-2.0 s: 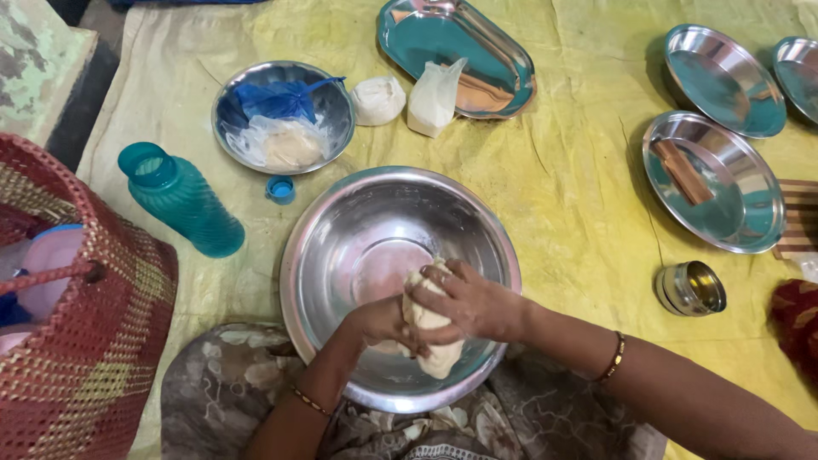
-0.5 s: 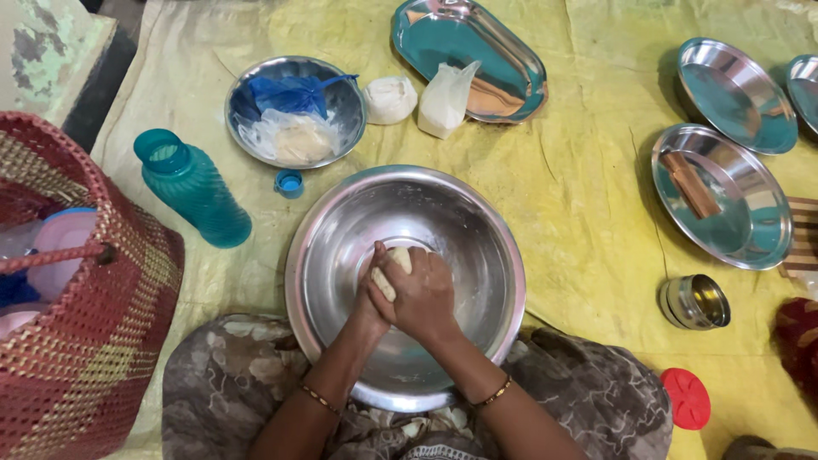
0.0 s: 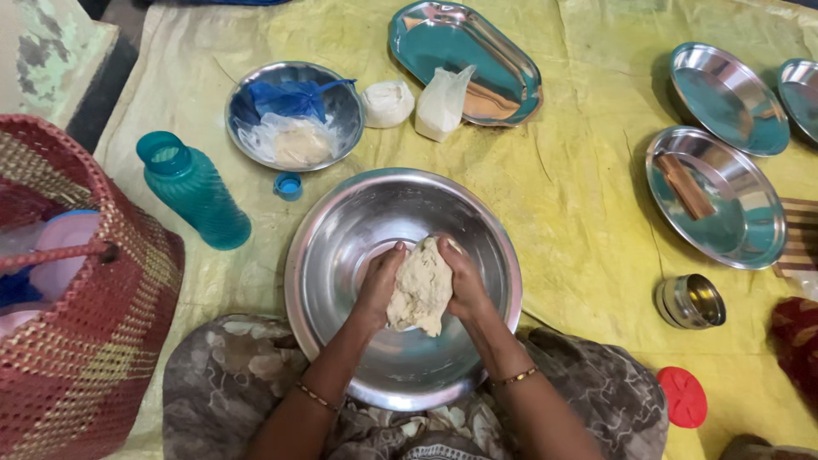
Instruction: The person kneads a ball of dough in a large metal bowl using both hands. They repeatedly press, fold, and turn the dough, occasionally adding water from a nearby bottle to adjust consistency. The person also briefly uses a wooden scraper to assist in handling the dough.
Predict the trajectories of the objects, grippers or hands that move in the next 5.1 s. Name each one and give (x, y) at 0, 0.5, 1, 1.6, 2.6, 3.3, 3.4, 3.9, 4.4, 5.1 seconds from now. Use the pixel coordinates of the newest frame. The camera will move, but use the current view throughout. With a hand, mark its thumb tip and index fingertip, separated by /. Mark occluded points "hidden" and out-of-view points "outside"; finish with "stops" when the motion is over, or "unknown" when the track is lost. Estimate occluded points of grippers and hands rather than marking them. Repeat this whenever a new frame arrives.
ball of dough: (421, 286) (421, 266) (411, 265) (411, 265) (411, 265) (411, 265) (411, 265) (411, 265) (411, 265) (409, 274)
clear plastic bag: (18, 243) (18, 243) (18, 243) (56, 236) outside (394, 281) (398, 283) (386, 243) (399, 274) (274, 210)
left hand: (397, 243)/(417, 253) (391, 260)/(391, 230) outside (43, 247)/(47, 237) outside (313, 221)/(312, 202) (333, 211)/(331, 198) (425, 310)/(399, 259) (351, 297)/(359, 276) (293, 213)/(285, 180)
right hand: (444, 241)/(429, 243) (413, 327)/(391, 299) (414, 286)/(408, 266) (422, 282)/(415, 266) (416, 288)/(411, 271) (505, 267)/(459, 231) (488, 270)/(453, 241) (423, 317)/(410, 294) (451, 280)/(445, 275) (429, 302)/(412, 236)

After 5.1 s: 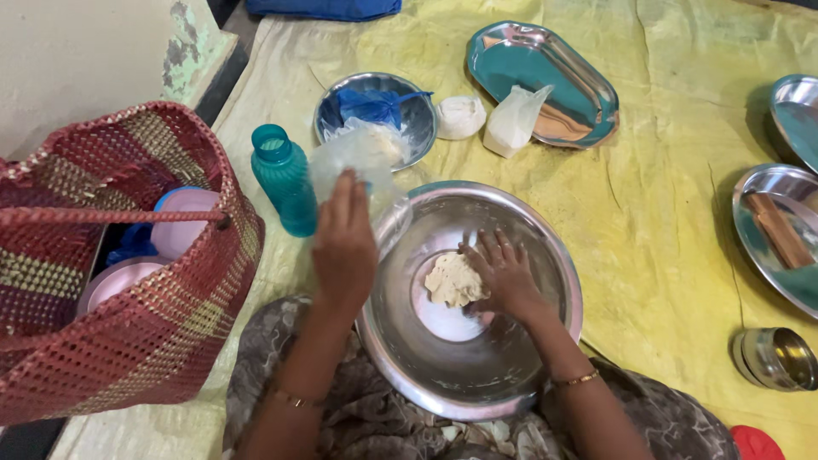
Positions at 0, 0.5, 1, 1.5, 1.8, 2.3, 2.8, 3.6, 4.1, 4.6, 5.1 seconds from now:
ball of dough: (456, 279) (472, 271) (472, 269) (480, 258) (483, 253) (481, 251) (461, 244) (458, 243) (472, 272) (467, 329) (475, 289)
clear plastic bag: (362, 185) (344, 216) stops
left hand: (359, 204)/(356, 173) (458, 326)/(475, 258) (467, 305)/(459, 256) (459, 290)/(456, 240) (450, 284)/(457, 242) (457, 277)/(460, 245) (439, 281)/(434, 236) (449, 274)/(425, 234) (451, 290)/(446, 256) (466, 358)/(476, 309) (477, 310)/(461, 259)
right hand: (473, 308)/(463, 241) (478, 288)/(474, 253) (487, 287)/(497, 233) (509, 293)/(512, 284) (493, 291)/(501, 281) (494, 291)/(502, 284) (594, 273)/(595, 267) (621, 271)/(654, 253) (507, 310)/(519, 261) (471, 326)/(449, 301) (481, 311)/(472, 269)

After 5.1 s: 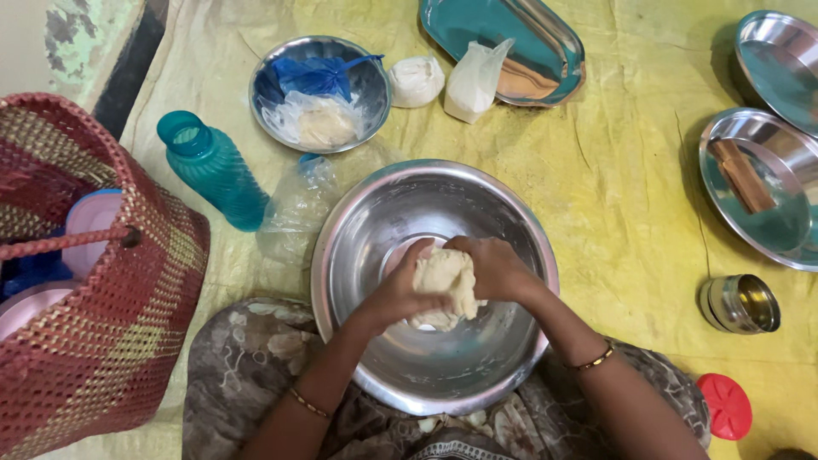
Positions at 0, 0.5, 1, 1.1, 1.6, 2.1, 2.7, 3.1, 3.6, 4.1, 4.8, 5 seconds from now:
ball of dough: (444, 286) (430, 274) (436, 313) (435, 310) (421, 288) (425, 262) (423, 319) stops
torn-off portion of dough: hidden hidden hidden hidden (471, 311) (481, 318) (457, 272) (334, 292) (379, 255) (392, 231) (393, 203) (336, 272)
clear plastic bag: (297, 210) (297, 210) (297, 210) (297, 210) (297, 210) (297, 210) (297, 203) (289, 192) (342, 178) (410, 186) (384, 211) (339, 253)
left hand: (451, 299)/(432, 242) (421, 291)/(437, 258) (436, 352)/(438, 323) (440, 344)/(435, 303) (432, 274)/(436, 267) (445, 264)/(423, 209) (283, 211)/(283, 205) (326, 199)/(319, 190) (363, 260)/(373, 245) (366, 268)/(385, 256) (360, 214)/(370, 204) (316, 164)/(320, 160)
right hand: (456, 297)/(445, 252) (460, 304)/(434, 268) (440, 307)/(408, 284) (441, 302)/(421, 278) (463, 307)/(437, 294) (485, 326)/(454, 298) (483, 286)/(460, 249) (363, 279)/(334, 255) (398, 246)/(379, 226) (416, 237)/(398, 217) (404, 246)/(422, 197) (371, 254)/(379, 221)

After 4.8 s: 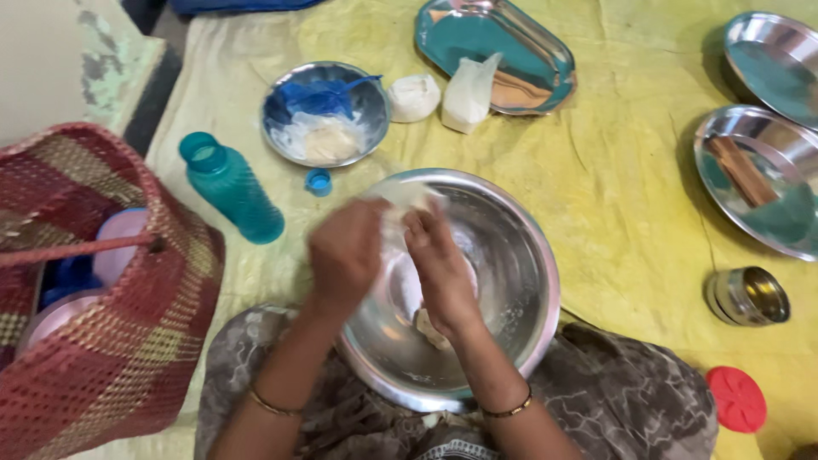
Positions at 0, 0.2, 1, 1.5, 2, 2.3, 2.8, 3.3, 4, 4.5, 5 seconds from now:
torn-off portion of dough: (406, 204) (355, 267) (303, 228) (309, 229) hidden hidden hidden hidden hidden hidden hidden
clear plastic bag: (399, 211) (359, 247) (299, 203) (316, 214) (313, 206) (302, 219) (313, 225) stops
round steel plate: (767, 181) (767, 181) (767, 181) (767, 181) (767, 181) (758, 150) (762, 156) (709, 171) (647, 220) (625, 238) (625, 238)
grooved wooden boards: (741, 171) (741, 171) (741, 171) (741, 171) (741, 171) (741, 171) (741, 171) (678, 172) (613, 210) (585, 226) (584, 221)
left hand: (377, 213)/(385, 204) (337, 170)/(341, 166) (231, 147)/(231, 149) (269, 191)/(269, 190) (289, 228)/(291, 216) (268, 239)/(263, 238) (252, 238)/(247, 228) (272, 229)/(266, 217) (299, 233)/(297, 225) (306, 236)/(305, 229) (413, 248)/(414, 232)
right hand: (418, 244)/(433, 200) (388, 253)/(395, 222) (574, 228)/(574, 223) (603, 228)/(608, 220) (681, 227)/(722, 219) (681, 226)/(731, 196) (678, 220)/(725, 192) (634, 192)/(632, 184) (568, 279)/(572, 264) (597, 248)/(621, 218) (583, 239)/(608, 221)

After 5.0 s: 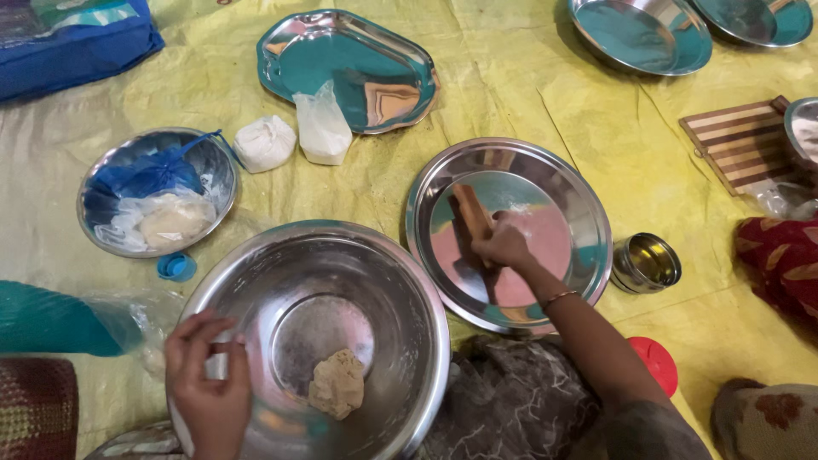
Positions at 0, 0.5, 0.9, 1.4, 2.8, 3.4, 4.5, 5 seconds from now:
ball of dough: (337, 383) (337, 383) (337, 383) (337, 383) (337, 383) (337, 383) (337, 383) (352, 373)
large steel mixing bowl: (307, 354) (307, 354) (307, 354) (307, 354) (307, 354) (307, 354) (355, 347) (354, 333)
round steel plate: (509, 235) (509, 235) (511, 234) (580, 154) (492, 214) (484, 221) stops
grooved wooden boards: (474, 220) (378, 338) (283, 356) (223, 393) (177, 401) (133, 435) (325, 214) (149, 253)
left hand: (240, 345)/(234, 326) (390, 338)/(400, 304) (300, 353)/(314, 314) (251, 375)/(268, 329) (233, 370)/(248, 325) (219, 368)/(263, 327) (203, 352)/(179, 328) (208, 345)/(162, 319)
right hand: (472, 243)/(495, 215) (482, 312)/(483, 268) (585, 272)/(594, 284) (680, 188)/(687, 184) (554, 253)/(566, 267) (293, 419)/(284, 317) (383, 222)/(379, 181) (338, 389)/(314, 358)

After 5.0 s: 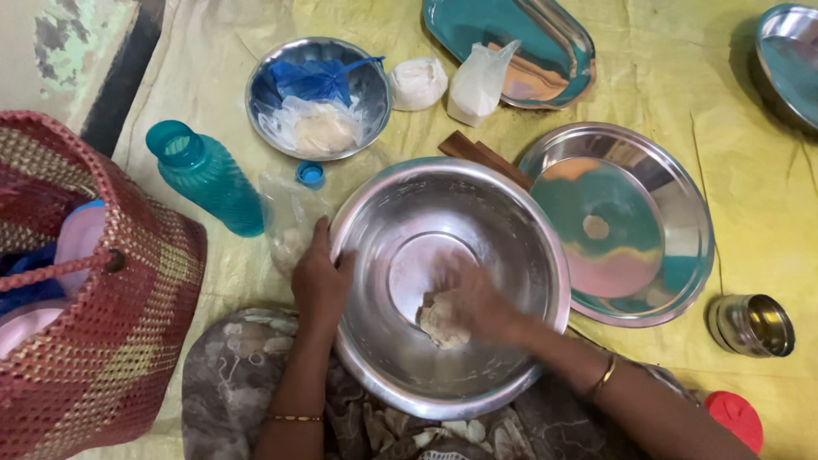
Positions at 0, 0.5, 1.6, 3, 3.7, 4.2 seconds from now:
ball of dough: (444, 321) (459, 223) (453, 242) (435, 294) (424, 236) (427, 283)
large steel mixing bowl: (449, 287) (457, 294) (449, 267) (456, 275) (462, 260) (469, 271)
left hand: (352, 252)/(321, 218) (365, 263)/(337, 222) (358, 255)/(328, 224) (362, 251)/(334, 221) (367, 252)/(335, 224) (371, 255)/(341, 224)
right hand: (441, 327)/(432, 294) (439, 228)/(469, 200) (433, 241)/(448, 235) (429, 339)/(418, 298) (405, 236)/(422, 218) (417, 305)/(414, 263)

